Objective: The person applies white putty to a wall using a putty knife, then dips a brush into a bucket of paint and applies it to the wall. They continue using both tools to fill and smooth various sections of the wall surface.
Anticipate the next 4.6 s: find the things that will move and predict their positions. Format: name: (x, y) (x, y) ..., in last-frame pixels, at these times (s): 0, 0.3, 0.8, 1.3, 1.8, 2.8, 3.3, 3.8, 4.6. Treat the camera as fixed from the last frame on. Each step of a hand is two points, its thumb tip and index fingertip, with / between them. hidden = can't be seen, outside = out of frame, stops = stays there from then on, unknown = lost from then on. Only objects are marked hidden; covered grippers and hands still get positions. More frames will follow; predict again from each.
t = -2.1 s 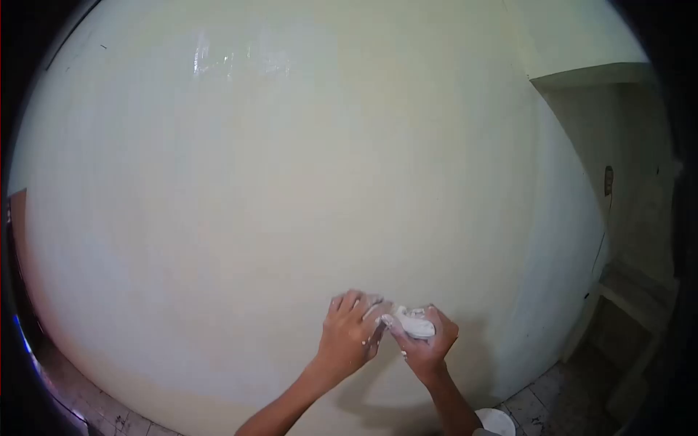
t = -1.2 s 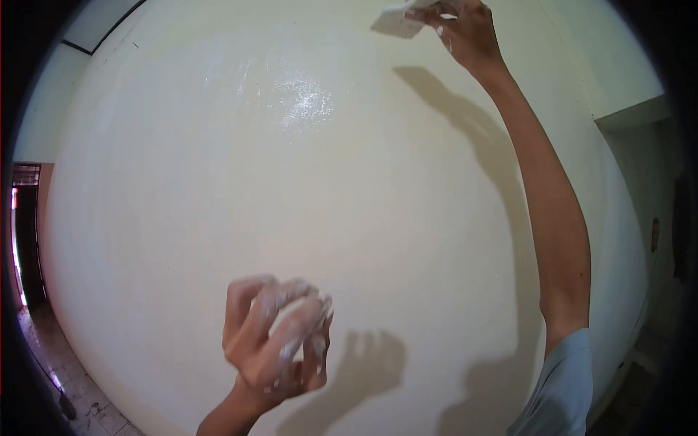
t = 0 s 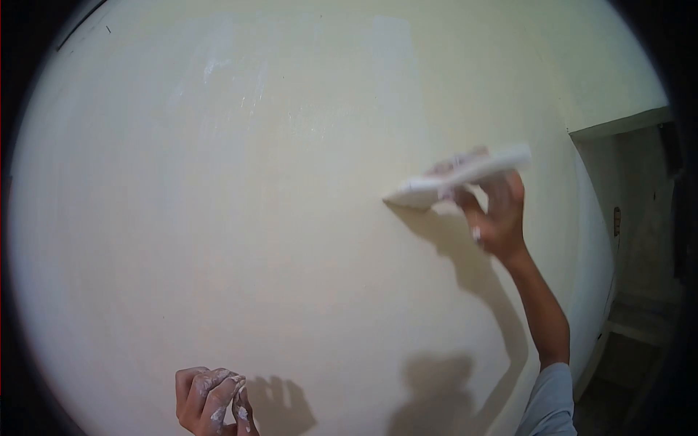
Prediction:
white paint brush: (449, 180) (391, 12) (428, 137) (381, 17) (395, 105) (351, 76) (449, 167) (459, 140) (473, 103)
left hand: (237, 394)/(237, 385) (223, 397)/(221, 385) (233, 392)/(235, 384) (242, 391)/(247, 381) (231, 382)/(232, 373) (228, 392)/(227, 384) (226, 396)/(227, 387) (243, 386)/(244, 383) (290, 409)/(293, 402)
right hand: (454, 187)/(451, 167) (401, 11)/(398, 0) (430, 139)/(423, 145) (391, 14)/(390, 3) (396, 107)/(392, 106) (351, 84)/(352, 73) (452, 172)/(457, 141) outside (476, 102)/(476, 83)

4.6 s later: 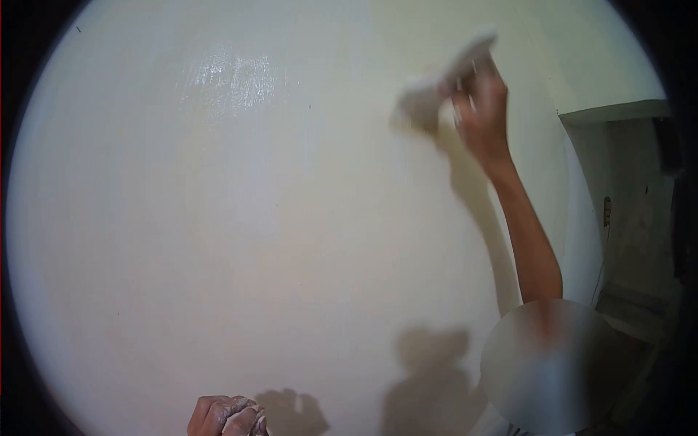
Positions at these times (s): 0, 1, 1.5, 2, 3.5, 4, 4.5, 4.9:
white paint brush: (445, 84) (459, 434) outside outside hidden (508, 430) (508, 418) (536, 335)
left hand: (253, 416)/(255, 410) outside outside outside unknown
right hand: (449, 83)/(448, 61) outside/(464, 434) outside outside unknown

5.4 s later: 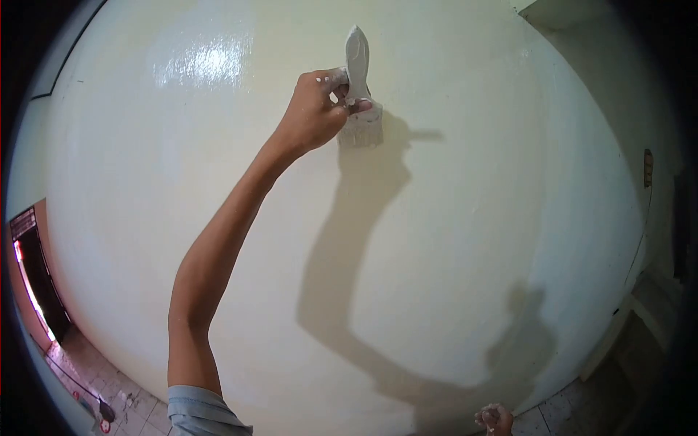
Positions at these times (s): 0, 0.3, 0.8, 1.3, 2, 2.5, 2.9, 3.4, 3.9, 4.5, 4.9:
white paint brush: (359, 92) outside (472, 116) (493, 86) (373, 189) (409, 185) (439, 183) (466, 27) outside (423, 23) (307, 55)
left hand: (367, 101)/(358, 92) outside (459, 131)/(490, 128) (491, 87)/(482, 70) (375, 188)/(398, 173) unknown
right hand: (491, 416)/(487, 408) (498, 415)/(497, 407) (515, 403)/(508, 400) (523, 402)/(514, 401) (505, 384)/(493, 385) unknown

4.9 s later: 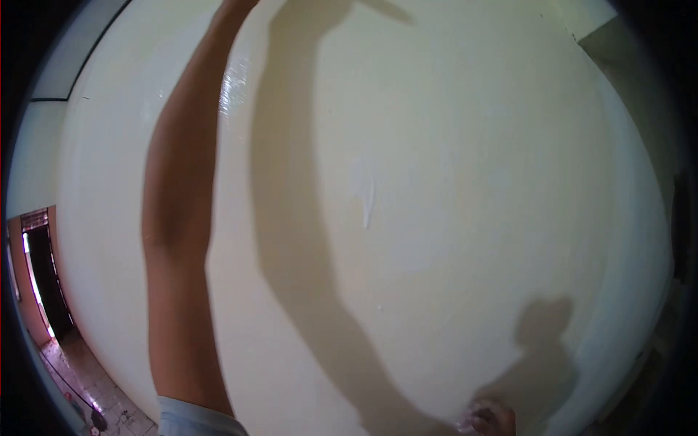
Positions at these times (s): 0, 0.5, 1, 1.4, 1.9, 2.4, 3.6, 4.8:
white paint brush: (296, 102) (172, 188) (101, 334) (117, 383) (102, 328) (112, 380) (157, 400) outside
left hand: outside (172, 193)/(171, 174) (106, 345)/(94, 323) (120, 397)/(112, 380) (106, 343)/(104, 335) (121, 390)/(113, 373) (152, 402)/(155, 403) outside
right hand: (482, 415)/(475, 407) outside unknown

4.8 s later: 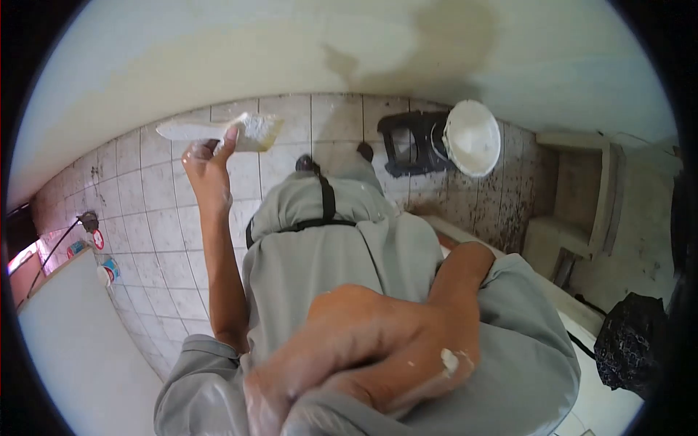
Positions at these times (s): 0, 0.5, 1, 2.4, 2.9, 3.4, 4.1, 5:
white paint brush: (226, 132) (225, 144) (229, 135) (252, 125) (255, 122) (238, 130) (271, 109) (241, 98)
left hand: (232, 134)/(228, 144) (234, 142)/(229, 152) (233, 132)/(231, 137) (259, 121)/(251, 135) (262, 117)/(254, 128) (244, 125)/(240, 138) (279, 110)/(273, 110) (252, 94)/(250, 94)
right hand: outside (393, 393)/(315, 430) (410, 354)/(365, 379) (455, 329)/(421, 367) (442, 301)/(421, 343) (446, 378)/(407, 399) (435, 332)/(385, 338) (444, 287)/(391, 285)

